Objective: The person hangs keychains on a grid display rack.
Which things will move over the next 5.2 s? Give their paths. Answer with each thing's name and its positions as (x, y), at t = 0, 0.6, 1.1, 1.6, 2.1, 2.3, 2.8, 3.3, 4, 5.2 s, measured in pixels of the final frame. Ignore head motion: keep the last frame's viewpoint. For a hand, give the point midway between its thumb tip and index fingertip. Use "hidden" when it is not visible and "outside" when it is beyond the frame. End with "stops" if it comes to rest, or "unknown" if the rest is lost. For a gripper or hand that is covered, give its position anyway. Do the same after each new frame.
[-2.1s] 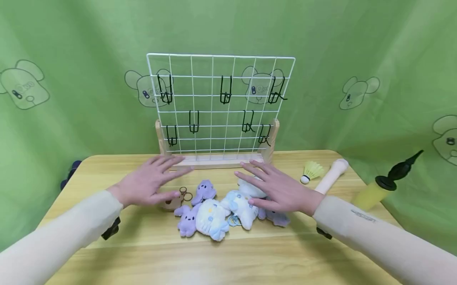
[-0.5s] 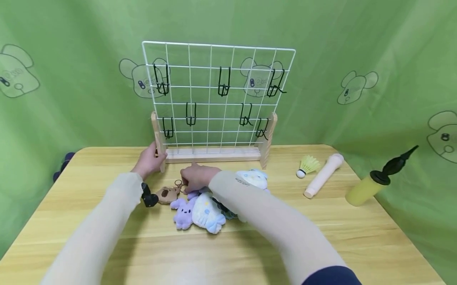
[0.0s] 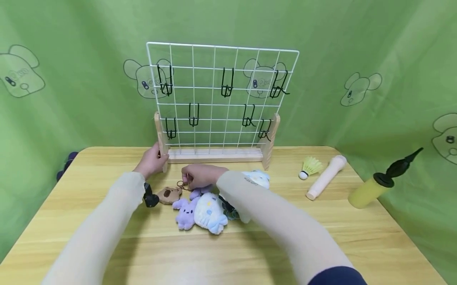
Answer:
brown plush animal keychain: (169, 195) (182, 187) (184, 175) (179, 161) (177, 166) (179, 165) (169, 140) (162, 120) (169, 113) (169, 113)
right hand: (200, 185) (202, 166) (201, 151) (194, 132) (190, 134) (192, 134) (183, 105) (177, 87) (191, 92) (238, 208)

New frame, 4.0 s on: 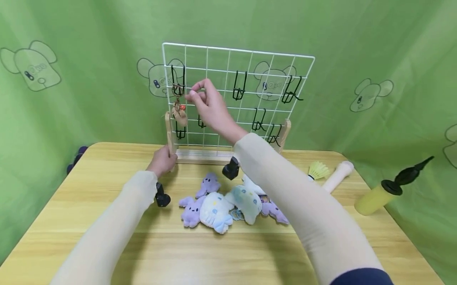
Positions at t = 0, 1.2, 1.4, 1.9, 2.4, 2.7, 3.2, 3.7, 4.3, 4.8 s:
white plush cat keychain: (216, 212) (216, 212) (216, 212) (217, 212) (219, 212) (219, 212) (217, 212) (228, 210) (239, 193) (238, 149)
right hand: (203, 93) (243, 212) (245, 213) (247, 211) (252, 209) (253, 207) (253, 209) (256, 187) (261, 162) (259, 111)

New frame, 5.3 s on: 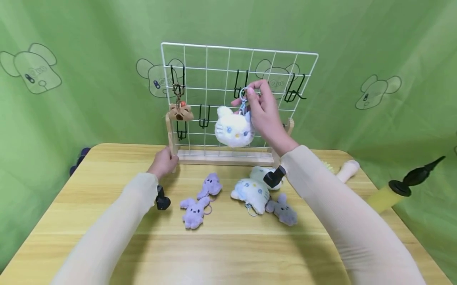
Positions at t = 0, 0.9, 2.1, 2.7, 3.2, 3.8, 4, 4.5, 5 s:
white plush cat keychain: (251, 195) (251, 195) (251, 195) (253, 192) (253, 193) (252, 194) (253, 196) (257, 196) (269, 210)
right hand: (257, 92) (264, 96) (266, 212) (264, 217) (267, 216) (268, 210) (264, 207) (266, 191) (274, 179)

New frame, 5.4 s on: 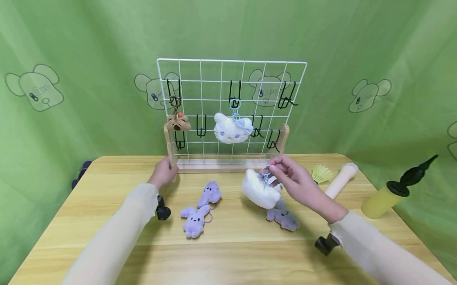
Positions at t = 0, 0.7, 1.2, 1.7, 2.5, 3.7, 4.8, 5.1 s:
white plush cat keychain: (261, 190) (282, 155) (287, 135) (284, 130) stops
right hand: (280, 169) (303, 126) (313, 103) (304, 99) (303, 104) (253, 166) (218, 216) (219, 215)

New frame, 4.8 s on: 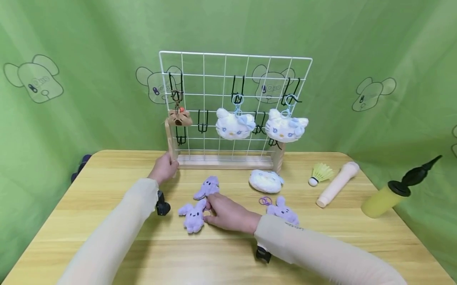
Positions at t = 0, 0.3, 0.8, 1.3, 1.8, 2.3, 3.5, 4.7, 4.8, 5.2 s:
purple plush bunny keychain: (193, 218) (193, 219) (192, 219) (204, 213) (207, 185) (207, 161) (204, 147) stops
right hand: (218, 213) (220, 212) (221, 209) (224, 190) (223, 159) (218, 135) (225, 143) (225, 199) stops

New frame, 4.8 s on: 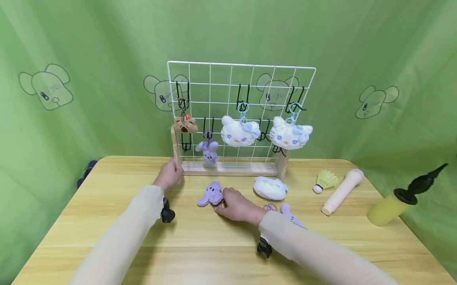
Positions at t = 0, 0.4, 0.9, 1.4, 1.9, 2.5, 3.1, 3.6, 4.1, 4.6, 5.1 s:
purple plush bunny keychain: (213, 193) (213, 194) (209, 191) (211, 192) (244, 195) (262, 168) (261, 164) (262, 160) (260, 152) stops
purple plush bunny keychain: (291, 215) (291, 215) (291, 215) (291, 215) (291, 215) (291, 215) (291, 215) (291, 215) (291, 215) (291, 215) (289, 228)
right hand: (230, 206) (230, 205) (227, 203) (238, 197) (256, 175) (282, 145) (282, 143) (286, 147) (283, 181) (282, 207) (280, 209)

